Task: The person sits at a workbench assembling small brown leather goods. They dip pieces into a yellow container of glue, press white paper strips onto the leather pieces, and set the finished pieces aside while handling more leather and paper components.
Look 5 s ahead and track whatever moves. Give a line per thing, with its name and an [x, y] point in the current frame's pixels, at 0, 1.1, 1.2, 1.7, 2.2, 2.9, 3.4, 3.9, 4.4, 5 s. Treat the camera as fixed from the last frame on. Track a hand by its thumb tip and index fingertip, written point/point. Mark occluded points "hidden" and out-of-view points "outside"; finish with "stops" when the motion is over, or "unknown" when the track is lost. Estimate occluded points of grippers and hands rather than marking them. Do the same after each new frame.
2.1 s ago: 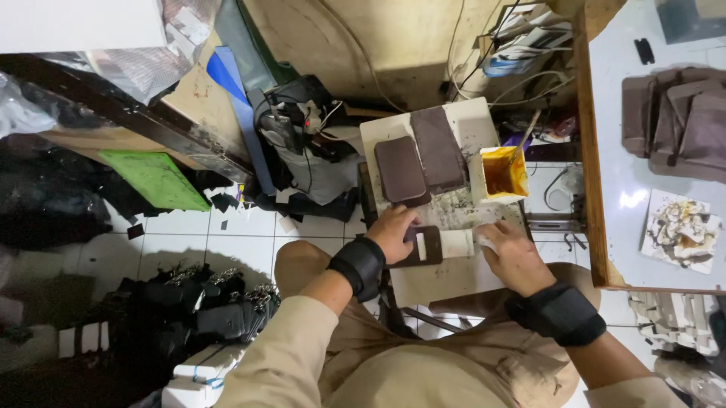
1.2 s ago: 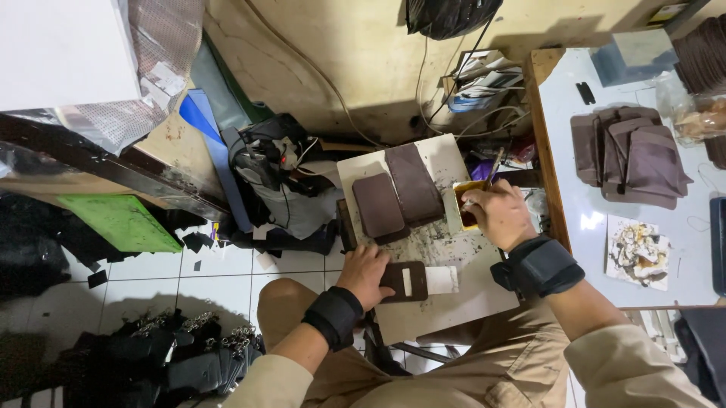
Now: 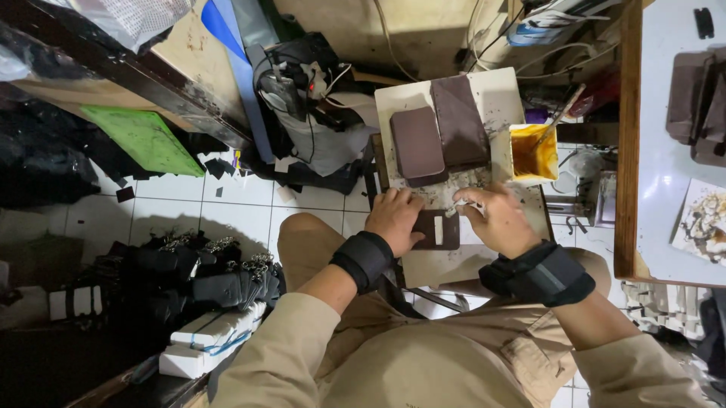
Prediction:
small white glue applicator: [458, 206] [456, 231] [456, 239] [456, 207] [455, 236] [455, 235] [457, 227] [456, 220] [456, 212] [456, 246]
right hand: [460, 210]/[454, 198] [459, 235]/[450, 223] [460, 243]/[451, 230] [458, 212]/[451, 200] [456, 241]/[448, 230] [458, 240]/[450, 230] [457, 232]/[452, 219] [457, 226]/[450, 215] [457, 217]/[448, 207] [458, 250]/[450, 241]

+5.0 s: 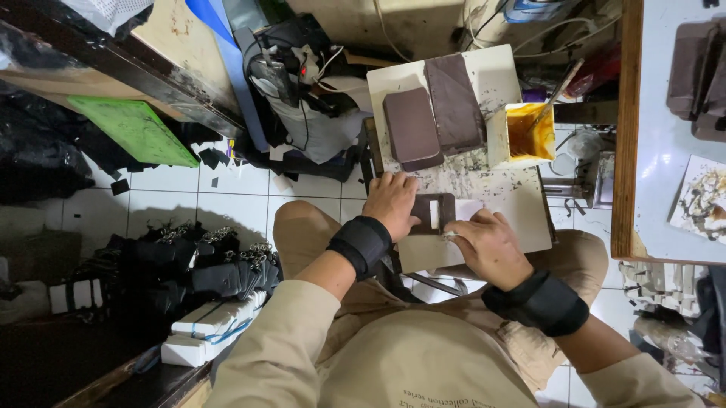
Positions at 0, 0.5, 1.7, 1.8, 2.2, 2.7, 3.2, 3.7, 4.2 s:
brown leather piece with lining flap: [428, 213] [432, 217] [436, 224] [436, 229] [439, 236] [435, 235] [434, 236] [437, 236] [438, 242]
white paper strip: [465, 211] [477, 195] [443, 169] [443, 172] [442, 180] stops
small white glue applicator: [453, 233] [546, 142] [495, 196] [484, 200] [473, 203] [466, 209] [464, 241] [471, 221] [434, 215]
left hand: [419, 220]/[413, 189] [434, 213]/[432, 195] [433, 217]/[414, 210] [437, 223]/[415, 215] [422, 224]/[414, 205] [410, 222]/[416, 196] [410, 224]/[415, 198] [410, 214]/[419, 202] [410, 206]/[423, 202]
right hand: [455, 238]/[447, 228] [554, 145]/[556, 131] [499, 196]/[496, 185] [484, 201]/[483, 188] [474, 204]/[474, 192] [470, 216]/[468, 202] [464, 246]/[458, 233] [477, 228]/[471, 211] [442, 219]/[434, 206]

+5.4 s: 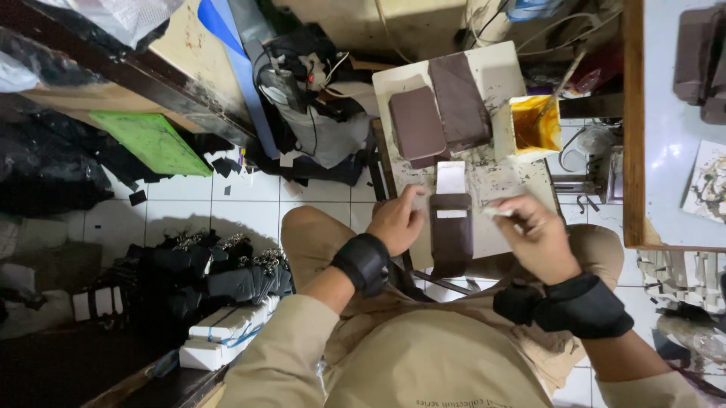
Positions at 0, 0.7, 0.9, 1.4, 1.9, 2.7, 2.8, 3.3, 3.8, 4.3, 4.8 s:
small white glue applicator: [497, 211] [502, 180] stops
left hand: [421, 215]/[423, 196] [445, 260]/[444, 256] [443, 236]/[439, 231] [432, 222]/[430, 224] [434, 222]/[426, 221] [433, 214]/[424, 217] [434, 215]/[423, 217] [433, 215]/[421, 220] [442, 240]/[442, 220] [433, 251]/[430, 222] [461, 283]/[475, 234]
right hand: [492, 220]/[495, 208] [501, 211]/[492, 194] [482, 241]/[480, 201] [464, 227]/[474, 221] [461, 224]/[474, 201] [460, 227]/[474, 201] [458, 227]/[473, 202] [463, 227]/[460, 216] [454, 232]/[451, 214] [473, 233]/[472, 193] [479, 214]/[478, 180]

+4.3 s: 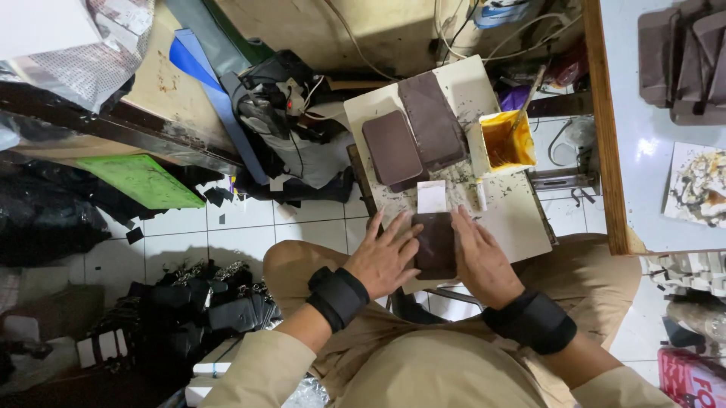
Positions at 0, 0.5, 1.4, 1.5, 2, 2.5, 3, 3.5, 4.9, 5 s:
brown leather piece with lining flap: [436, 245] [434, 246] [438, 249] [438, 255] [440, 242] [462, 255] [467, 252] [451, 239] [460, 247] [460, 249]
white paper strip: [432, 197] [432, 197] [432, 197] [432, 197] [445, 193] [489, 207] [502, 195] hidden [434, 200] [434, 200]
left hand: [421, 271]/[415, 241] [451, 302]/[462, 250] [443, 318]/[471, 266] [445, 296]/[462, 242] [435, 232]/[422, 212] [442, 236]/[435, 232] [466, 252]/[452, 243] [440, 234]/[437, 223] [457, 234]/[455, 235] [456, 242]/[452, 238]
right hand: [459, 249]/[453, 210] [464, 229]/[459, 196] [465, 231]/[459, 194] [474, 228]/[469, 197] [467, 232]/[473, 197] [489, 206]/[501, 223] [513, 197]/[516, 215] [507, 199]/[481, 183] [473, 240]/[490, 191] [475, 238]/[491, 191]

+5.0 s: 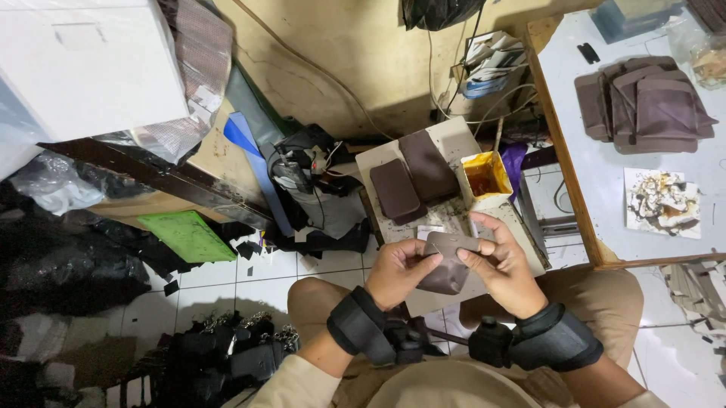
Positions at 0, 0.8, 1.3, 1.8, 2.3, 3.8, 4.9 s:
brown leather piece with lining flap: [447, 263] [428, 258] [430, 260] [433, 255] [455, 243] hidden hidden
left hand: [442, 256]/[440, 254] [433, 316]/[437, 296] [428, 320]/[441, 291] [435, 292]/[439, 281] [436, 251]/[437, 241] [441, 242]/[440, 239] [402, 209]/[391, 189]
right hand: [459, 253]/[469, 214] [434, 273]/[455, 222] [443, 258]/[463, 213] [466, 246]/[480, 216] [464, 267]/[475, 224] [667, 67]/[704, 58] [437, 261]/[442, 227]

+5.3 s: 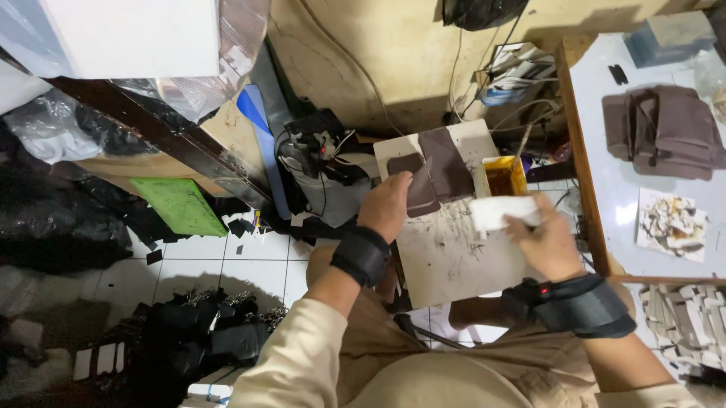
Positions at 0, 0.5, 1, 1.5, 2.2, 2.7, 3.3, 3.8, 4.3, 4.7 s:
white paper strip: [505, 212] [509, 227] [501, 231] [502, 232] [519, 226] [506, 233] [496, 247] [495, 249] [486, 253] [461, 262]
brown rounded leather piece: [417, 181] [468, 224] [464, 252] [467, 253] [463, 232] [461, 250] [454, 247] [452, 248] [442, 264] [426, 266]
left hand: [407, 186]/[411, 177] [425, 210]/[434, 208] [459, 228]/[454, 215] [468, 229]/[465, 218] [460, 244]/[455, 223] [467, 246]/[468, 234] [456, 242]/[462, 215] [455, 245]/[464, 223] [447, 257]/[460, 233] [429, 260]/[430, 240]
right hand: [507, 217]/[518, 208] [490, 231]/[501, 208] [480, 246]/[495, 214] [477, 247]/[491, 212] [496, 239]/[522, 210] [500, 239]/[509, 222] [498, 247]/[494, 232] [493, 252]/[483, 238] [480, 262]/[479, 248] [488, 256]/[463, 239]

